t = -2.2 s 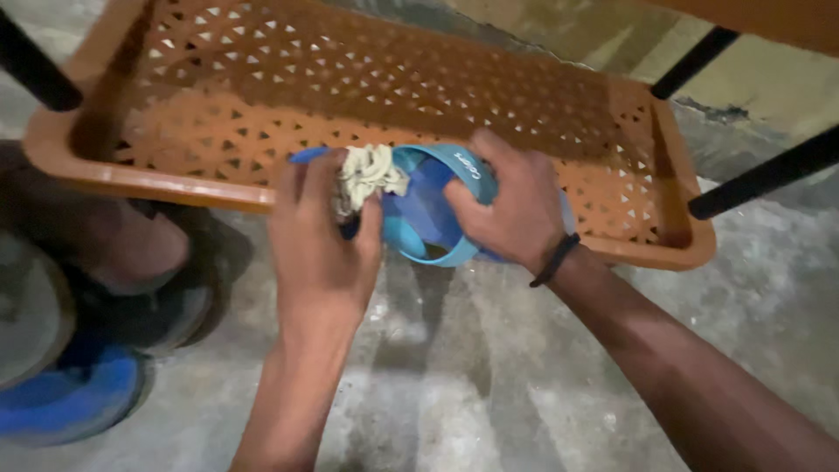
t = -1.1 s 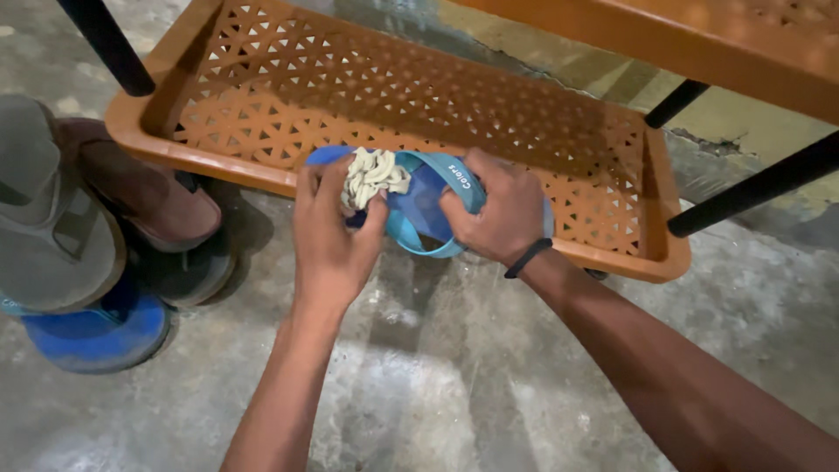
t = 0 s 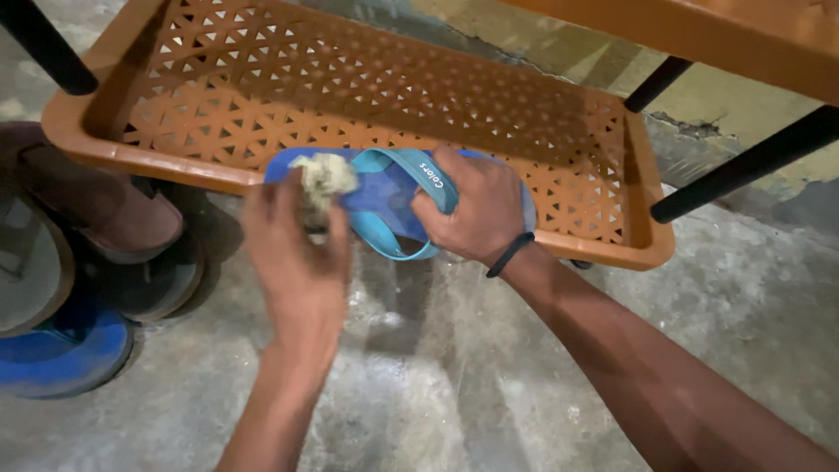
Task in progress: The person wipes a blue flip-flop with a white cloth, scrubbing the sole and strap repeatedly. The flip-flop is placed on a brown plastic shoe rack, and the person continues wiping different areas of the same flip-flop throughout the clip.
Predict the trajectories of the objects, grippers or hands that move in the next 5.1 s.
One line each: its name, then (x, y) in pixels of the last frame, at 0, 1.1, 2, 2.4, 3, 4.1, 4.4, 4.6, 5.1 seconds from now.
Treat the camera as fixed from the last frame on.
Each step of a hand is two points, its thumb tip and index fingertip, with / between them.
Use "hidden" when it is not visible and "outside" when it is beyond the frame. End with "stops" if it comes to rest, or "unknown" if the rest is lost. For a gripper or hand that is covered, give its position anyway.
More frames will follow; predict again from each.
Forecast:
blue flip-flop with teal straps: (400, 197) (405, 194) (399, 193) (401, 192) (401, 196) (401, 191) (412, 190) stops
crumpled white cloth: (323, 184) (318, 163) (298, 171) (301, 170) (290, 177) (255, 161) (344, 182) (399, 205) (281, 177)
left hand: (335, 206)/(295, 168) (304, 182)/(291, 146) (283, 186)/(265, 152) (295, 183)/(259, 151) (275, 183)/(252, 169) (254, 180)/(226, 135) (352, 210)/(330, 151) (403, 235)/(385, 188) (282, 200)/(251, 164)
right hand: (421, 190)/(430, 172) (424, 188)/(438, 176) (420, 186)/(434, 172) (424, 188)/(429, 167) (427, 188)/(435, 171) (427, 185)/(443, 181) (424, 188)/(441, 177) (430, 189)/(443, 162) (434, 186)/(450, 180)

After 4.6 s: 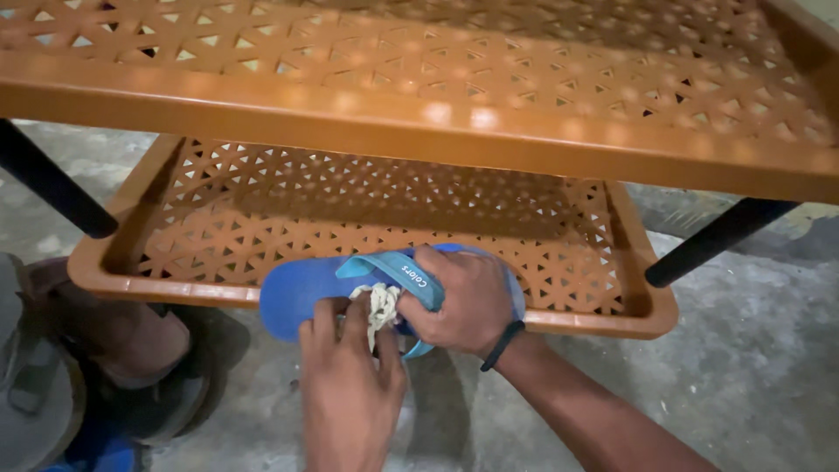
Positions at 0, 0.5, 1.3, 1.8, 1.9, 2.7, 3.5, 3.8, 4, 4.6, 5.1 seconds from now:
crumpled white cloth: (379, 307) (271, 295) (389, 323) (300, 302) (347, 305) (363, 307) (334, 305) (379, 302) (350, 294) (330, 293) (378, 310)
left hand: (385, 335)/(365, 292) (271, 316)/(243, 286) (385, 335)/(373, 300) (300, 323)/(282, 287) (356, 324)/(337, 284) (369, 342)/(350, 293) (343, 327)/(315, 295) (378, 330)/(367, 289) (345, 319)/(334, 278) (332, 315)/(314, 280) (384, 331)/(364, 292)
right hand: (405, 290)/(414, 264) (409, 286)/(423, 279) (409, 294)/(422, 275) (410, 290)/(424, 279) (411, 290)/(423, 276) (407, 290)/(420, 276) (408, 288)/(424, 278) (407, 289)/(426, 280) (408, 290)/(417, 263) (407, 290)/(417, 268) (411, 282)/(420, 279)

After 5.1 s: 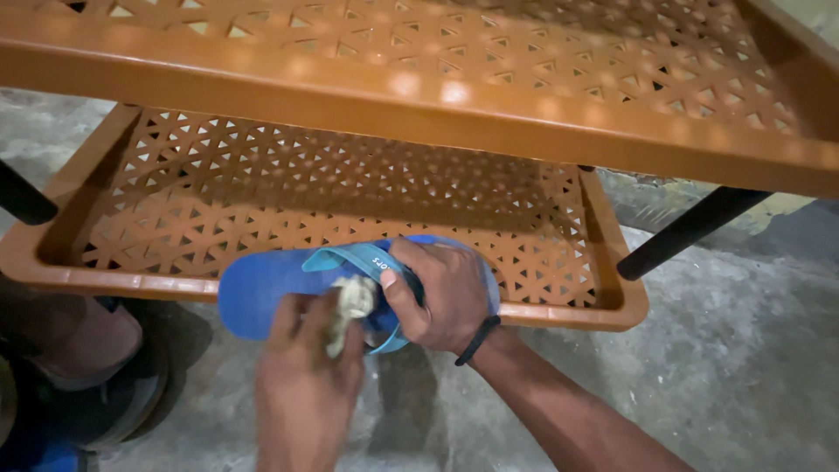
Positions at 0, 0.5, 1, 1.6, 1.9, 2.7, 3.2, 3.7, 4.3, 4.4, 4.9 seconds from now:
crumpled white cloth: (350, 304) (368, 312) (283, 297) (362, 307) (369, 307) (218, 280) (376, 322) (263, 292) (350, 307) (325, 297) (333, 303)
left hand: (355, 326)/(335, 285) (371, 326)/(357, 294) (299, 315)/(273, 277) (365, 320)/(347, 285) (376, 325)/(364, 286) (231, 291)/(198, 272) (384, 332)/(370, 297) (271, 307)/(248, 269) (352, 325)/(341, 288) (327, 314)/(308, 271) (337, 321)/(321, 288)

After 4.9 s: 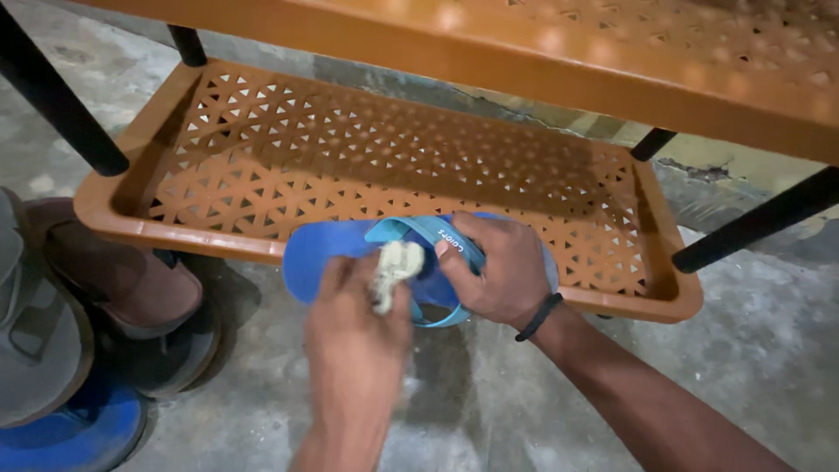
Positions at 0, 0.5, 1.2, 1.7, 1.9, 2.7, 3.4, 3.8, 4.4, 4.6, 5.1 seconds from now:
crumpled white cloth: (396, 267) (347, 257) (357, 252) (363, 255) (388, 261) (381, 259) (404, 264) (401, 265) (391, 258) (324, 243) (412, 267)
left hand: (399, 285)/(384, 252) (358, 270)/(333, 231) (362, 269)/(342, 229) (376, 270)/(352, 234) (394, 276)/(368, 236) (387, 277)/(364, 241) (408, 280)/(383, 247) (405, 282)/(382, 249) (391, 275)/(372, 237) (333, 260)/(309, 219) (413, 284)/(395, 252)
right hand: (439, 247)/(460, 246) (441, 246)/(463, 250) (438, 246)/(459, 248) (438, 248)/(459, 249) (438, 248)/(460, 250) (439, 248)/(461, 250) (439, 243)/(457, 242) (443, 235)/(459, 247) (454, 278)/(473, 265) (454, 274)/(479, 265) (473, 261)/(492, 252)

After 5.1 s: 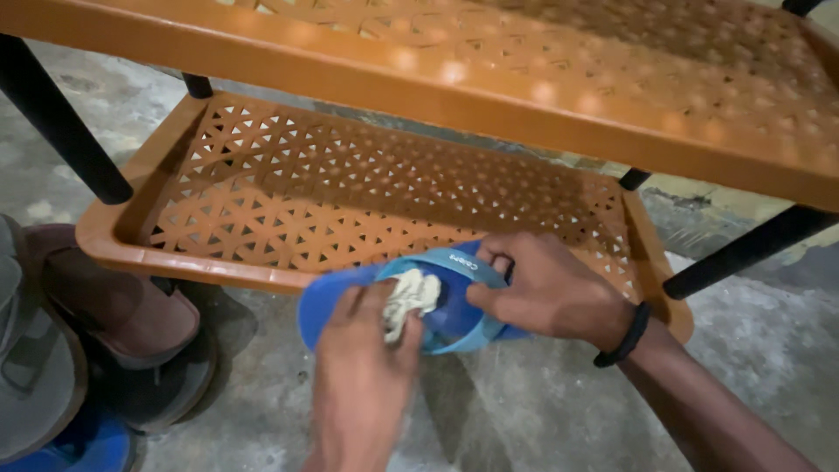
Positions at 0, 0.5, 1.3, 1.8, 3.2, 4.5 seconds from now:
blue flip-flop with teal straps: (430, 299) (522, 308) (412, 270) (397, 281) (404, 276) (409, 279)
crumpled white cloth: (410, 299) (364, 303) (333, 274) (382, 291) (350, 271) (354, 274)
left hand: (412, 316)/(394, 284) (372, 313)/(351, 281) (339, 294)/(315, 256) (385, 304)/(368, 274) (360, 294)/(325, 256) (358, 294)/(345, 255)
right hand: (470, 293)/(487, 285) (565, 265)/(549, 242) (452, 268)/(468, 258) (438, 290)/(461, 265) (431, 345)/(454, 255) (429, 346)/(453, 260)

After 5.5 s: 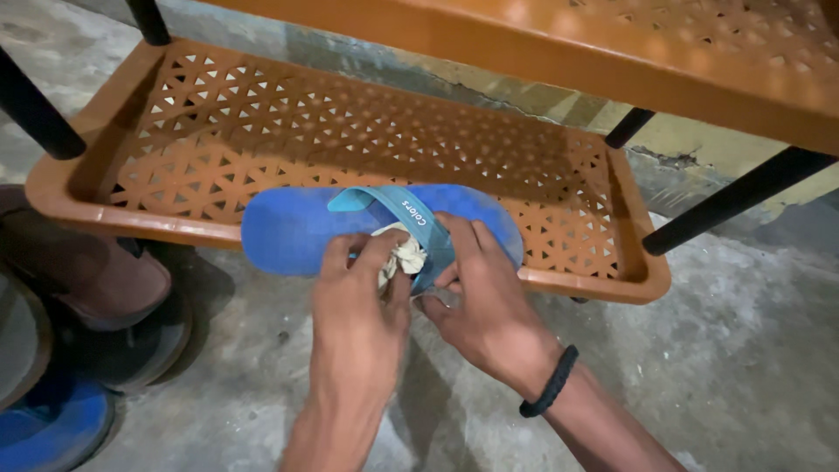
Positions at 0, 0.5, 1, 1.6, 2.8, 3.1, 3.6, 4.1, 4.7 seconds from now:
crumpled white cloth: (401, 253) (332, 233) (350, 235) (319, 227) (368, 249) (363, 226) (339, 244) (346, 249) (348, 247)
left hand: (397, 275)/(397, 233) (337, 253)/(320, 212) (345, 263)/(342, 220) (307, 242)/(311, 209) (353, 280)/(357, 241) (344, 247)/(356, 211) (363, 254)/(340, 225) (353, 268)/(352, 235) (355, 262)/(323, 213)
right hand: (426, 301)/(432, 213) (417, 299)/(436, 218) (426, 288)/(429, 228) (434, 293)/(439, 252) (441, 296)/(448, 245) (439, 293)/(431, 242) (433, 295)/(415, 240) (439, 298)/(419, 251) (443, 295)/(432, 254)

